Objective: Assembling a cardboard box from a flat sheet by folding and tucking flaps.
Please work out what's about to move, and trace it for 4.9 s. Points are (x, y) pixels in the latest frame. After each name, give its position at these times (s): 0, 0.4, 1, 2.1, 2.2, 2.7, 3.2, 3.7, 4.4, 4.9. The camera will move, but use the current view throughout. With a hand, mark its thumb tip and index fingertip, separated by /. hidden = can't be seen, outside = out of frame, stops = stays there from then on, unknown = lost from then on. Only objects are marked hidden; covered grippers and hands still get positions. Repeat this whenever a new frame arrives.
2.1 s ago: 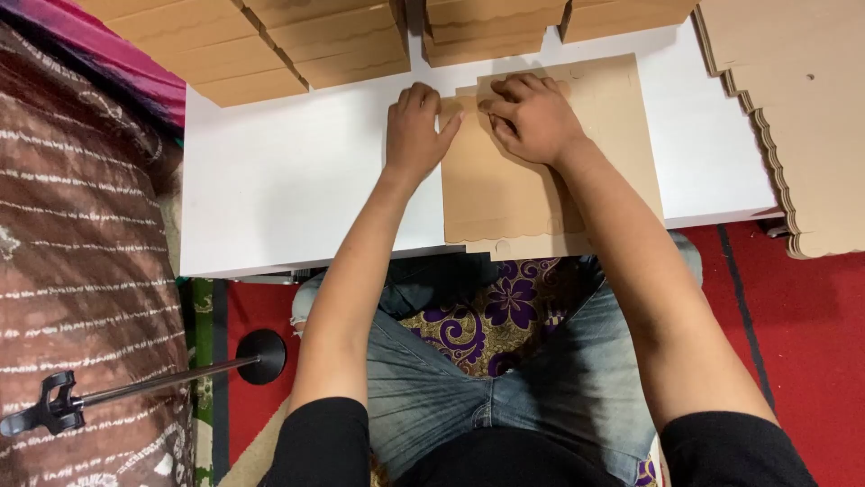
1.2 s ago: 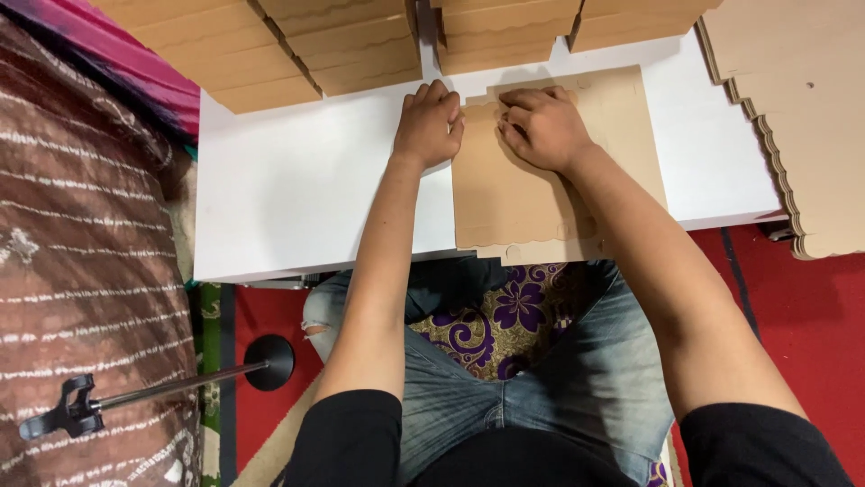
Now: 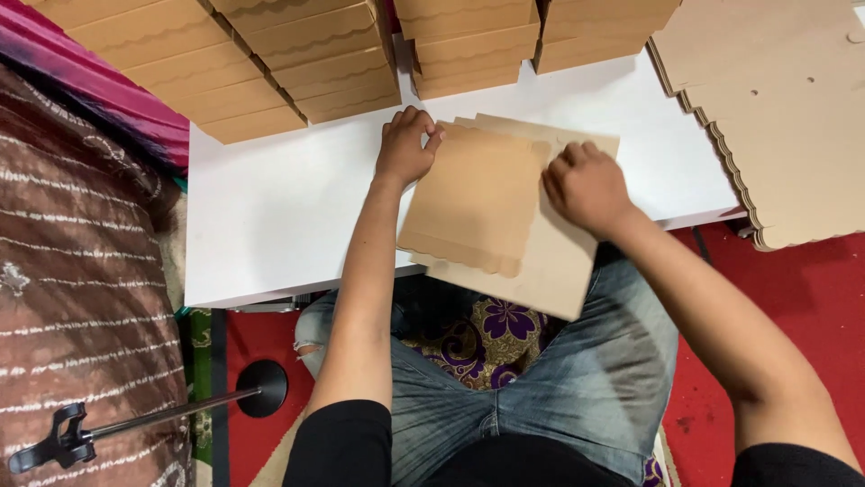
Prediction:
folded flat cardboard box blank: (503, 210) (436, 234) (418, 234) stops
right hand: (549, 177)/(560, 171) (481, 265)/(486, 257) (457, 234)/(466, 211) (451, 176)/(441, 147) (451, 182)/(440, 153) (450, 218)/(441, 192) (451, 255)/(446, 235) (448, 212)/(448, 193) (442, 201)/(450, 174) (460, 266)/(458, 238)

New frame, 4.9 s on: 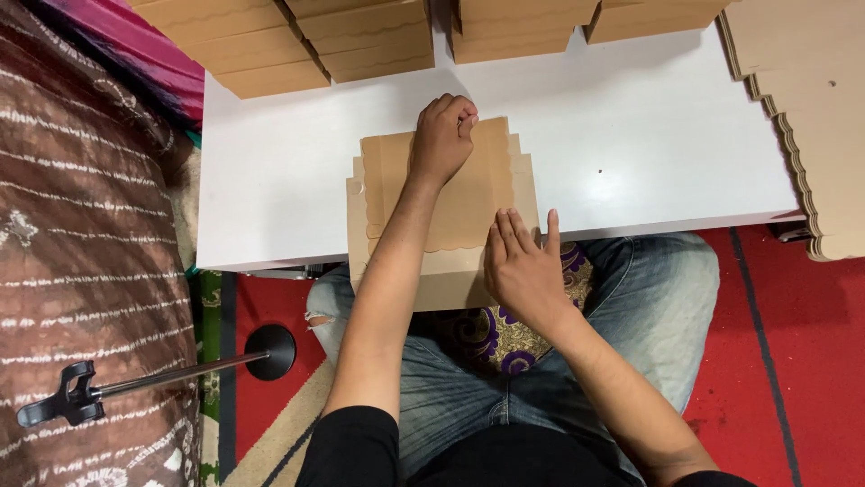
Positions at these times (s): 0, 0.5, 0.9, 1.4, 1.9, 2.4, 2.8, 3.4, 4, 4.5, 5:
folded flat cardboard box blank: (443, 218) (447, 217) (446, 218) (445, 217) (462, 217) (548, 209) stops
left hand: (474, 119)/(472, 119) (474, 119)/(474, 120) (474, 118)/(473, 120) (482, 122)/(475, 120) (492, 130)/(498, 117) (570, 101)/(572, 88) (527, 163)/(515, 135) (517, 167)/(497, 137) (520, 168)/(501, 131) (522, 171)/(502, 143) (519, 217)/(499, 195)
right hand: (491, 256)/(491, 226) (486, 187)/(492, 164) (484, 183)/(490, 152) (484, 183)/(489, 151) (505, 177)/(511, 148) (578, 147)/(567, 111) (579, 143)/(579, 119) (511, 110)/(517, 104) (500, 119)/(513, 104) stops

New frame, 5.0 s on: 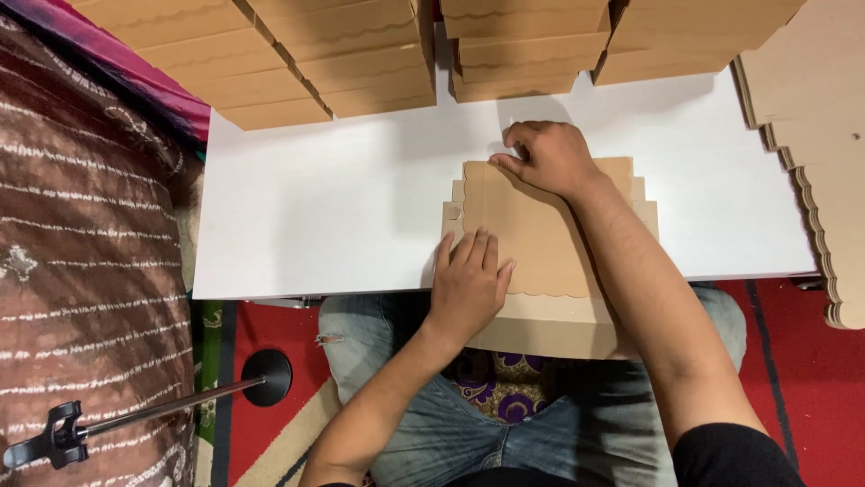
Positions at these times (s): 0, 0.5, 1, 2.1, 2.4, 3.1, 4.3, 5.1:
left hand: (515, 266)/(495, 240) (519, 305)/(492, 273) (510, 200)/(493, 168) (520, 311)/(491, 279) (521, 313)/(491, 282) (512, 212)/(482, 191) (507, 305)/(481, 282) (524, 207)/(494, 175)

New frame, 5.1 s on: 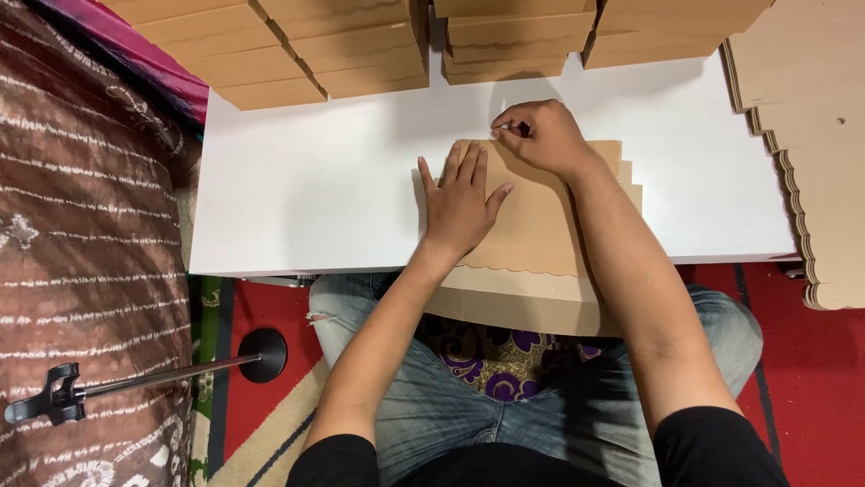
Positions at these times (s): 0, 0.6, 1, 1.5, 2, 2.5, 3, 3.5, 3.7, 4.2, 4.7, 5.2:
left hand: (511, 185)/(483, 154) (503, 234)/(479, 200) (501, 285)/(478, 251) (519, 290)/(489, 254) (595, 301)/(563, 257) (550, 299)/(530, 262) (489, 281)/(467, 255) (503, 239)/(474, 215) (503, 199)/(476, 180) (500, 172)/(477, 151) (502, 236)/(476, 213) (507, 292)/(476, 265)

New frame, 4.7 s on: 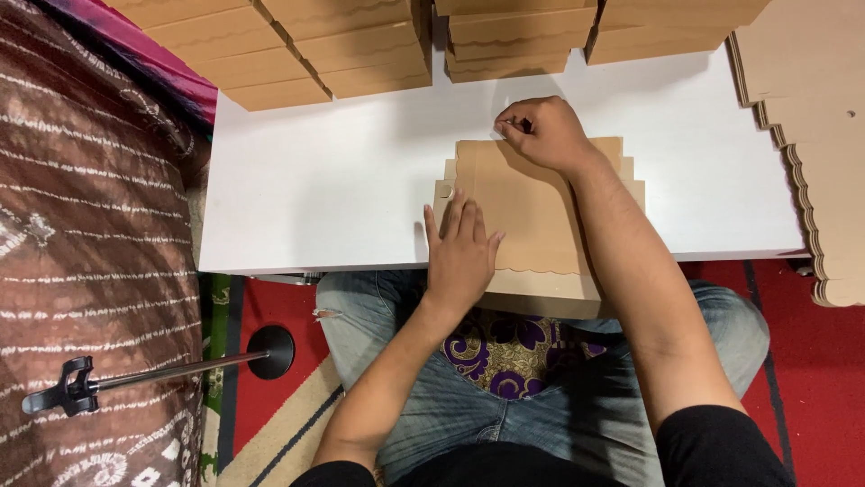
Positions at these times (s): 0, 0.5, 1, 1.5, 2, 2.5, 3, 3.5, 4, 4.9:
left hand: (504, 233)/(478, 210) (509, 289)/(478, 262) (573, 282)/(542, 258) (593, 291)/(578, 256) (534, 287)/(514, 254) (495, 278)/(472, 251) (493, 222)/(472, 205) (501, 176)/(476, 156) (499, 248)/(475, 228) (548, 294)/(522, 266)

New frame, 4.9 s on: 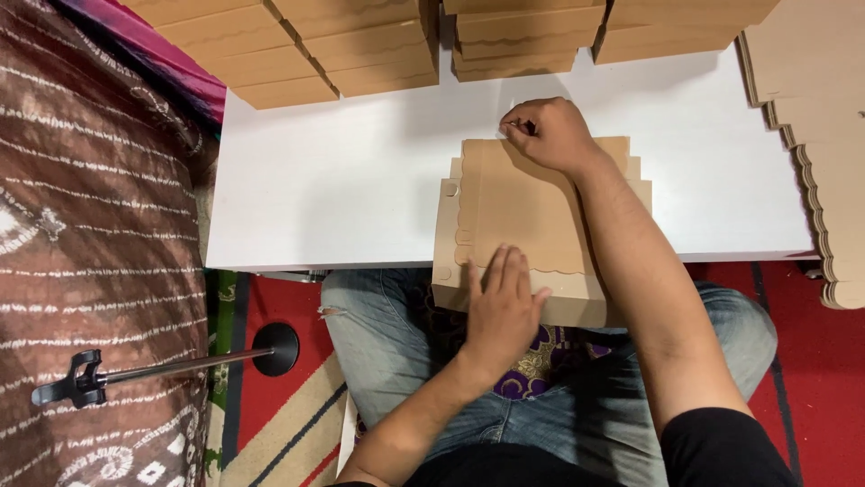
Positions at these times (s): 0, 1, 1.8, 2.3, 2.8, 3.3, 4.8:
folded flat cardboard box blank: (545, 233) (545, 232) (546, 232) (545, 233) (544, 233) (541, 232) (517, 217)
left hand: (552, 293)/(526, 265) (582, 311)/(579, 262) (604, 310)/(589, 261) (575, 295)/(557, 258) (490, 270)/(472, 250) (480, 211)/(459, 228) (500, 151)/(495, 151)
right hand: (507, 129)/(505, 127) (507, 129)/(506, 127) (505, 130)/(505, 128) (506, 130)/(505, 129) (505, 129)/(505, 129) (503, 135)/(503, 130) (555, 230)/(577, 202)

